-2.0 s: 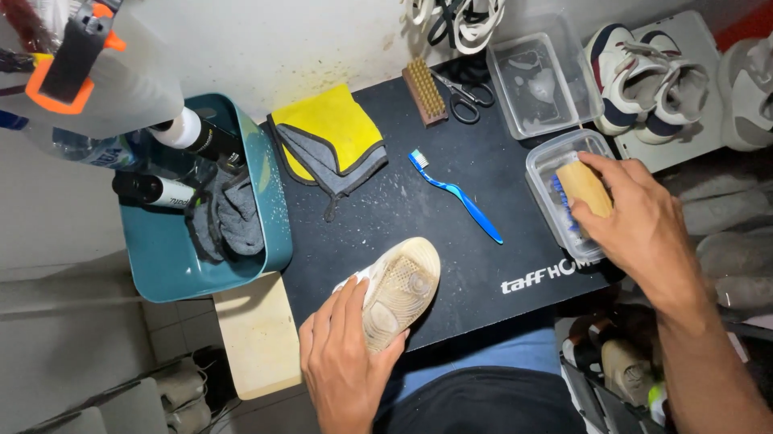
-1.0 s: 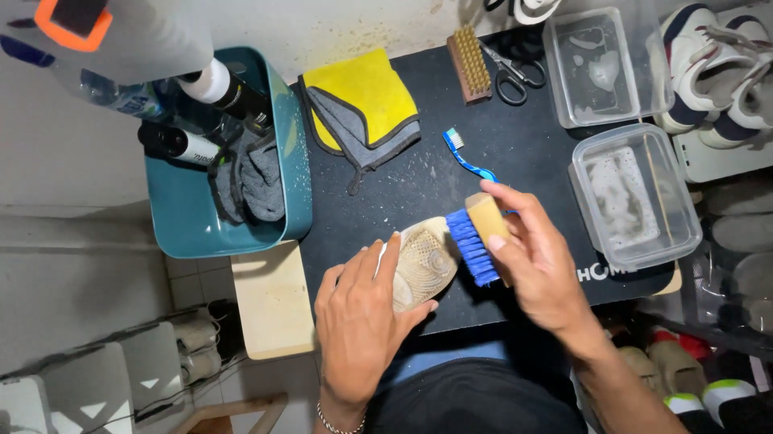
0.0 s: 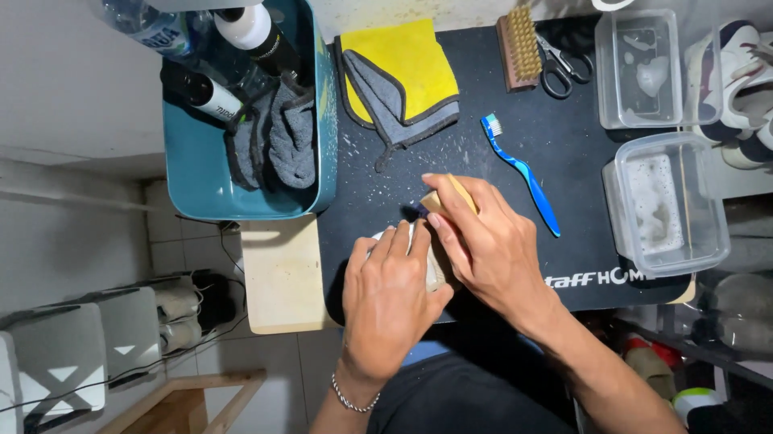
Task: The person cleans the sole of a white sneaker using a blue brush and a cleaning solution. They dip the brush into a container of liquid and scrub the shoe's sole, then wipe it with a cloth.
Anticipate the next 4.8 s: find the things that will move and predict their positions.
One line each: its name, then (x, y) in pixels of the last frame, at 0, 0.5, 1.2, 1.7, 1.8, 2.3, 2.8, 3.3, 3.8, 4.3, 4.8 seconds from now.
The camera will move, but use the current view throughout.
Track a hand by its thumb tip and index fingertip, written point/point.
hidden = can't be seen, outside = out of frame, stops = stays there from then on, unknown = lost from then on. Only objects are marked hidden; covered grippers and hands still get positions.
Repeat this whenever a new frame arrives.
white sneaker with beige sole: (418, 256) (429, 255) (432, 251) stops
wooden brush with blue bristles: (443, 200) (456, 205) (494, 225) (493, 215) (482, 205) (495, 217) (493, 222) (503, 226) (500, 225) (491, 245) (492, 244)
left hand: (442, 283)/(423, 225) (453, 272)/(417, 224) (469, 285)/(417, 228) stops
right hand: (436, 212)/(429, 179) (449, 216)/(439, 187) (488, 240)/(478, 217) (485, 229)/(478, 205) (468, 214)/(460, 188) (483, 229)/(477, 202) (481, 235)/(475, 211) (491, 236)/(487, 211) (485, 236)/(482, 210) (478, 255)/(474, 231) (480, 256)/(475, 232)

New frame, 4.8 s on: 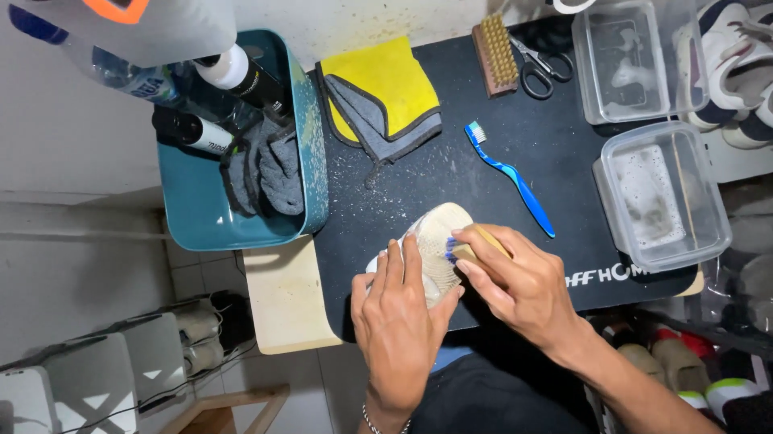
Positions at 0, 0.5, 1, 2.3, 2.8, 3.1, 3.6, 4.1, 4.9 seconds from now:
wooden brush with blue bristles: (477, 248) (473, 244) (472, 241) (443, 192) (428, 227) (469, 249) (464, 239) (450, 229) (487, 194)
right hand: (466, 261)/(459, 237) (461, 257)/(452, 232) (458, 251)/(448, 229) (429, 198)/(421, 173) (417, 240)/(404, 217) (458, 262)/(451, 241) (450, 255)/(441, 230) (436, 243)/(427, 218) (480, 180)/(469, 154)

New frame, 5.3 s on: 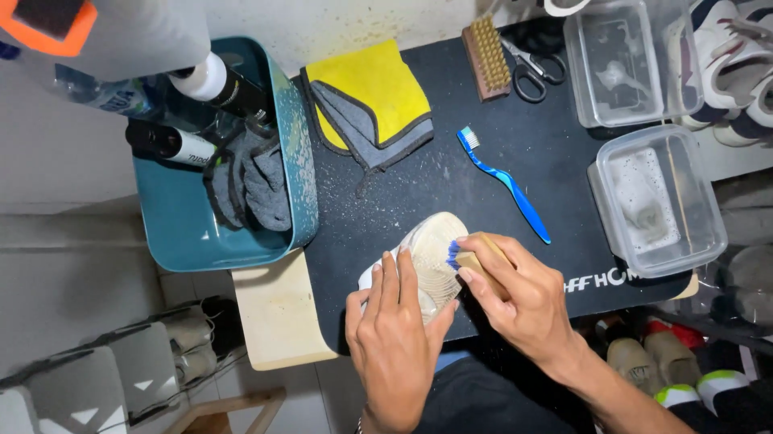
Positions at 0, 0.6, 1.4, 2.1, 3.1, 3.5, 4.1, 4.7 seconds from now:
wooden brush with blue bristles: (481, 260) (466, 263) (462, 207) (713, 187) (603, 231) (437, 253) (454, 273) (448, 251)
right hand: (469, 269)/(463, 246) (451, 268)/(445, 248) (451, 195)/(444, 166) (704, 192)/(765, 131) (603, 237)/(645, 171) (430, 265)/(424, 224) (451, 286)/(444, 252) (440, 260)/(433, 228)

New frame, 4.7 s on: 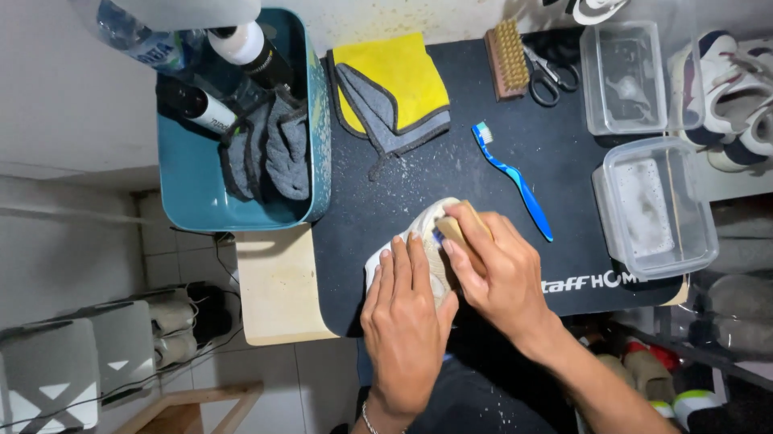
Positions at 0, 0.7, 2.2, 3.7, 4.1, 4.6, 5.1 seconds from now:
wooden brush with blue bristles: (461, 233) (453, 219) (431, 211) (462, 204) (463, 220) (521, 215) (549, 237)
right hand: (453, 241)/(449, 210) (439, 231)/(432, 206) (410, 226)/(402, 202) (455, 198)/(455, 167) (455, 224)/(451, 194) (524, 198)/(512, 160) (555, 225)/(542, 181)

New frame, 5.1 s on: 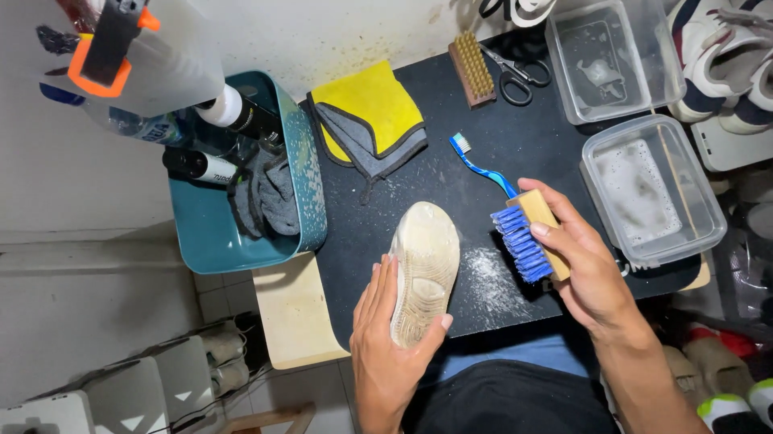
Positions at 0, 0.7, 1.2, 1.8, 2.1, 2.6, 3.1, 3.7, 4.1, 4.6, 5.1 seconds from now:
white sneaker with beige sole: (423, 275) (418, 284) (415, 297) (418, 293) (420, 288) (423, 287) (425, 284) (425, 284) (425, 284) (425, 284) (414, 284)
wooden brush with blue bristles: (531, 237) (504, 229) (516, 236) (534, 256) (479, 253) (433, 253) (452, 231) (454, 233) (455, 233) (455, 235) (441, 281)
crumpled grey cloth: (265, 194) (265, 194) (265, 194) (265, 194) (265, 194) (265, 194) (265, 194) (256, 193) (265, 206) (253, 212) (253, 212)
left hand: (445, 318)/(390, 259) (437, 335)/(356, 287) (429, 349)/(349, 305) (448, 337)/(374, 309) (477, 409)/(389, 286) (388, 254)/(377, 209) (285, 287)/(343, 213) (289, 207)/(287, 201) (246, 187)/(252, 245) (278, 253)/(185, 261) (384, 225)/(371, 197)
right hand: (532, 226)/(519, 183) (516, 222)/(510, 210) (531, 227)/(516, 216) (546, 240)/(515, 236) (481, 251)/(495, 193) (428, 253)/(423, 216) (448, 228)/(443, 189) (451, 230)/(446, 190) (454, 228)/(446, 190) (460, 228)/(450, 191) (435, 286)/(428, 241)

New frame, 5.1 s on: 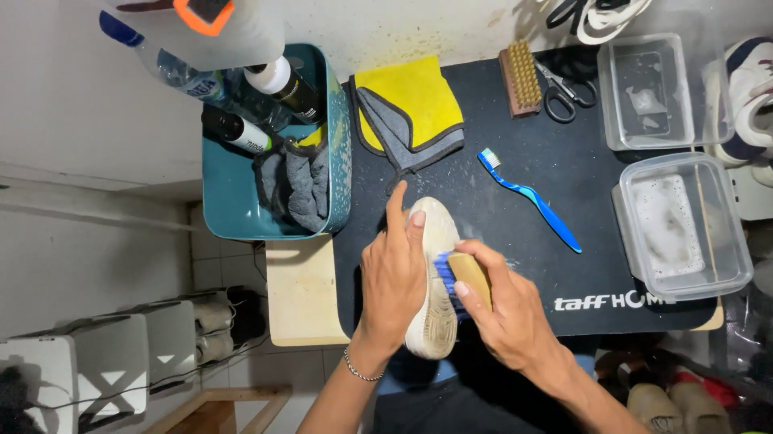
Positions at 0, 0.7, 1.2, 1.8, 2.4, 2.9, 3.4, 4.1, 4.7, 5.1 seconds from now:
wooden brush with blue bristles: (463, 281) (441, 221) (429, 195) (446, 216) (439, 260) (454, 263) (489, 206) (485, 249) (478, 274) (462, 235)
left hand: (419, 215)/(405, 186) (407, 216)/(411, 211) (403, 217)/(414, 216) (394, 214)/(409, 208) (390, 212)/(405, 207) (394, 216)/(404, 209) (388, 216)/(403, 202) (419, 192)/(433, 193) (450, 202)/(439, 217) (421, 195)/(432, 211)
right hand: (456, 284)/(455, 239) (442, 216)/(445, 176) (427, 190)/(435, 151) (442, 216)/(449, 176) (434, 273)/(432, 229) (447, 267)/(448, 223) (491, 196)/(487, 155) (483, 248)/(488, 201) (474, 271)/(483, 226) (455, 238)/(465, 193)

